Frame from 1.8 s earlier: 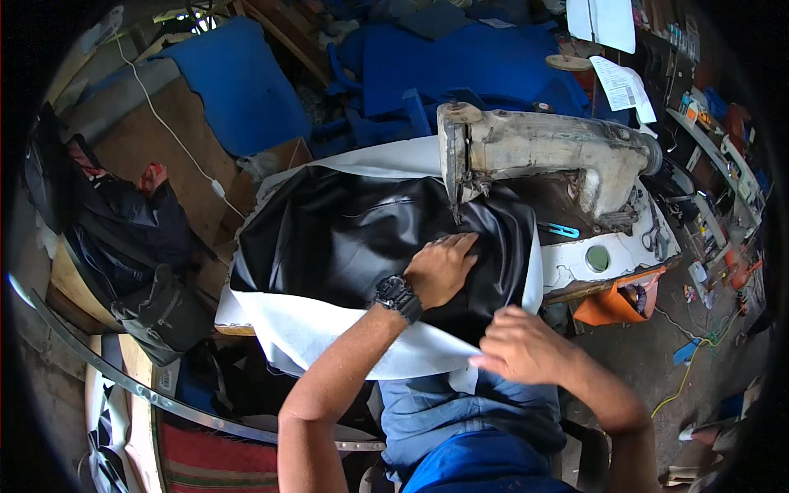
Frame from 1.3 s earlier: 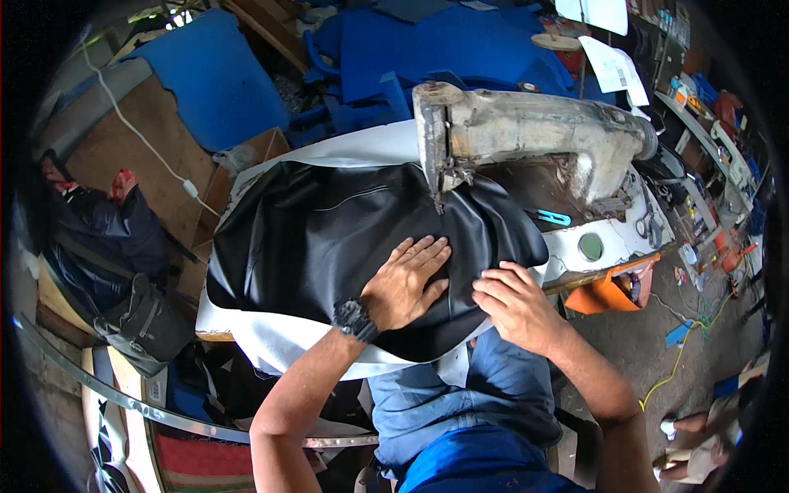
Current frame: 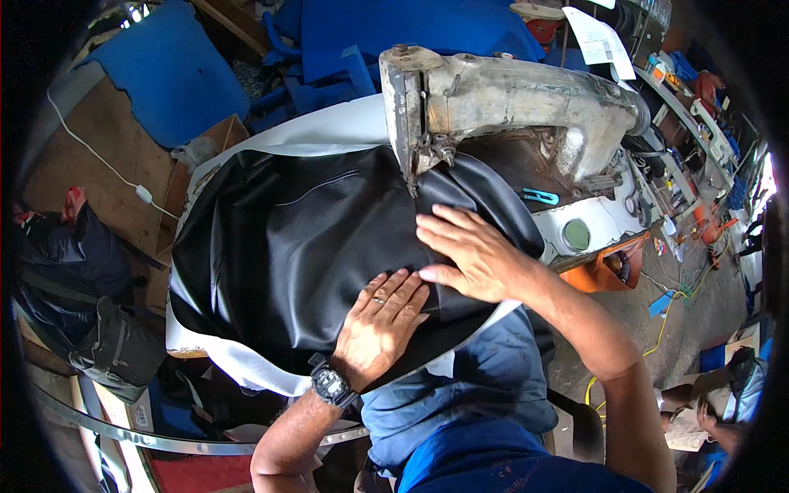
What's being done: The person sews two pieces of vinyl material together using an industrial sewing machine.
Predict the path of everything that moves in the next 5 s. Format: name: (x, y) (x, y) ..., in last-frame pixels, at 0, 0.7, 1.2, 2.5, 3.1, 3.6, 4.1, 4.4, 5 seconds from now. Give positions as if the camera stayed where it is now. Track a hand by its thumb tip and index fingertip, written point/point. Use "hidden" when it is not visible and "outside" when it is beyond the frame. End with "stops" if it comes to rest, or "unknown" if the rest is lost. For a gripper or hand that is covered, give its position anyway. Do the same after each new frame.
black vinyl cover with white backing: (351, 256) (354, 247) (357, 245) (356, 238) (352, 225) (350, 221) (347, 242) (354, 236) (352, 222)
left hand: (421, 316)/(424, 290) (416, 314)/(424, 284) (408, 309)/(427, 284) (410, 272)/(419, 249) (403, 248)/(411, 221) (410, 234)/(409, 201) (390, 330)/(396, 287) (390, 329)/(396, 298) (409, 301)/(407, 254)
right hand: (425, 277)/(427, 232) (482, 295)/(473, 281) (483, 294)/(472, 277) (474, 254)/(466, 242) (462, 229)/(456, 219) (461, 232)/(448, 203) (490, 293)/(463, 269) (485, 298)/(478, 286) (490, 283)/(481, 273)

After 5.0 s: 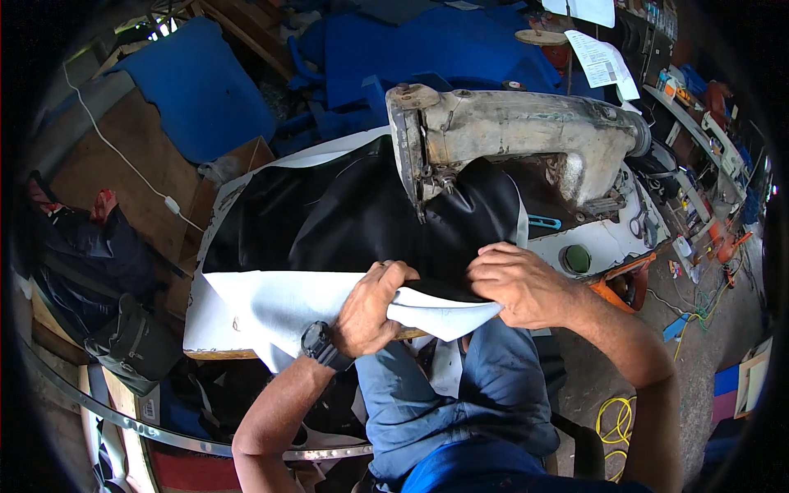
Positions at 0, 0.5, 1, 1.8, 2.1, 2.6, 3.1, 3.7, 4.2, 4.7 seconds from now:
black vinyl cover with white backing: (364, 243) (382, 244) (381, 246) (361, 249) (361, 244) (364, 246) (362, 243) (354, 234) (352, 227) (347, 215)
left hand: (414, 317)/(413, 274) (426, 331)/(433, 294) (429, 331)/(433, 301) (426, 332)/(430, 304) (425, 325)/(430, 288) (424, 342)/(433, 311) (419, 335)/(428, 300) (400, 310)/(423, 274) (411, 281)/(418, 254) (405, 261)/(418, 233)
right hand: (491, 302)/(482, 293) (510, 315)/(495, 299) (573, 282)/(576, 250) (476, 349)/(463, 306) (471, 307)/(448, 261) (487, 309)/(478, 300) (483, 297)/(474, 285) (484, 269)/(469, 259) (478, 252)/(463, 242) (484, 232)/(463, 223)

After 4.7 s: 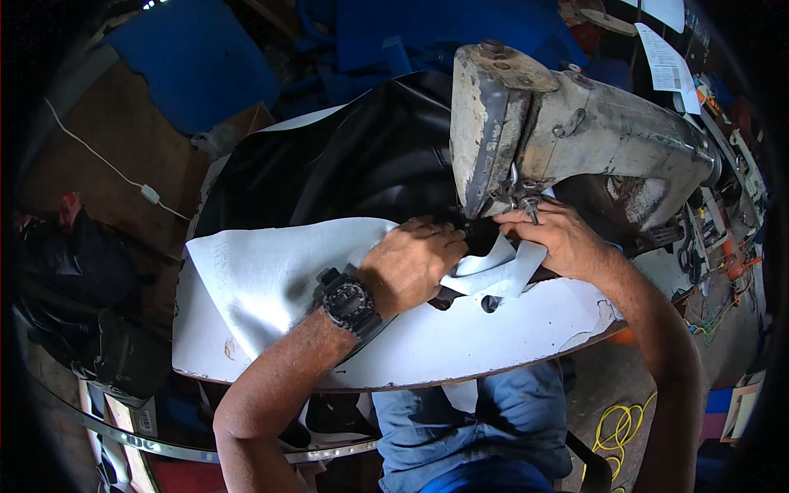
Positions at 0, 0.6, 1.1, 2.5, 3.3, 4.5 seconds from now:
black vinyl cover with white backing: (364, 212) (362, 252) (379, 264) (369, 224) (372, 227) (372, 215)
left hand: (434, 274)/(455, 243) (444, 366)/(462, 344) (427, 370)/(447, 349) (443, 334)/(462, 302) (455, 339)/(465, 309) (449, 289)/(463, 278)
right hand: (531, 246)/(509, 233) (537, 316)/(527, 314) (507, 312)/(501, 300) (514, 310)/(493, 296) (517, 308)/(498, 297) (505, 281)/(491, 268)

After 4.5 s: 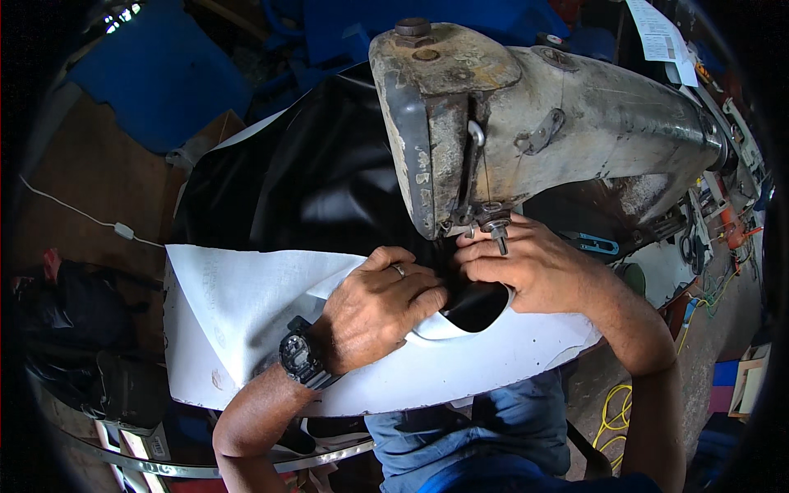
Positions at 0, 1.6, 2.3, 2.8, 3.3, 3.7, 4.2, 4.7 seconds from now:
left hand: (424, 305)/(438, 292) (421, 302)/(431, 287) (407, 312)/(430, 284) (404, 310)/(427, 283) (414, 296)/(429, 273) (413, 311)/(429, 274) (417, 331)/(428, 270) (431, 326)/(432, 265)
right hand: (488, 288)/(470, 277) (479, 284)/(462, 274) (486, 288)/(465, 280) (483, 284)/(460, 275) (486, 281)/(459, 270) (485, 285)/(466, 274) (483, 286)/(466, 271) (476, 284)/(453, 273)

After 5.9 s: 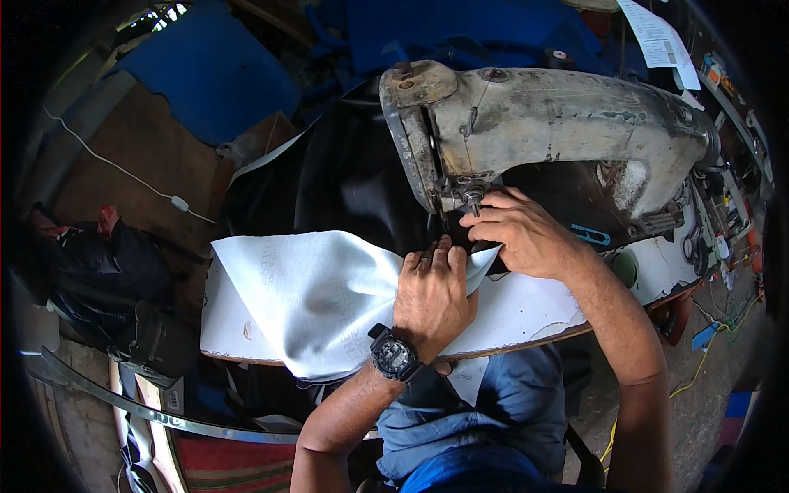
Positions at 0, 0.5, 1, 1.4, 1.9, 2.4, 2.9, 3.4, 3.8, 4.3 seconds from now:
black vinyl cover with white backing: (348, 228) (339, 236) (334, 298) (344, 285) (349, 274) (354, 267) (355, 264) (356, 261) (355, 257) (353, 269)
left hand: (462, 283)/(453, 251) (339, 273)/(324, 252) (460, 288)/(470, 255) (438, 318)/(443, 274) (444, 298)/(449, 278) (445, 306)/(450, 286) (446, 295)/(450, 275) (444, 282)/(448, 262) (442, 272)/(446, 251) (440, 318)/(443, 269)
right hand: (501, 241)/(476, 238) (488, 257)/(461, 234) (492, 295)/(468, 267) (510, 281)/(501, 271) (499, 294)/(482, 277) (506, 296)/(487, 283) (501, 281)/(485, 270) (500, 270)/(482, 257) (500, 258)/(483, 247) (498, 328)/(499, 328)

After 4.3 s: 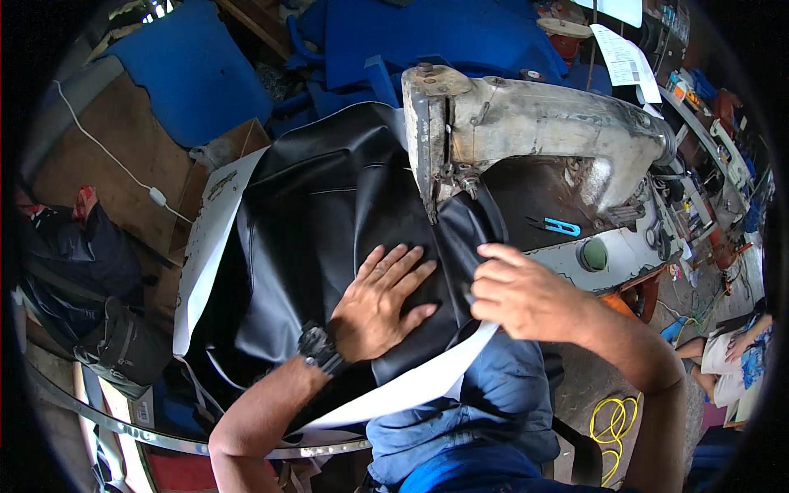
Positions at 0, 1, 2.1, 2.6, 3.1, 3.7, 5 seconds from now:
black vinyl cover with white backing: (345, 261) (361, 268) (348, 269) (355, 256) (358, 252) (354, 247) (323, 251)
left hand: (430, 308)/(431, 261) (460, 352)/(469, 303) (437, 313)/(442, 299) (436, 344)/(445, 312) (442, 339)/(447, 309) (431, 310)/(441, 285) (410, 260)/(404, 240)
right hand: (488, 312)/(489, 311) (584, 284)/(597, 251) (490, 314)/(461, 270) (489, 321)/(475, 306) (496, 316)/(477, 300) (484, 295)/(471, 276) (500, 248)/(466, 219)

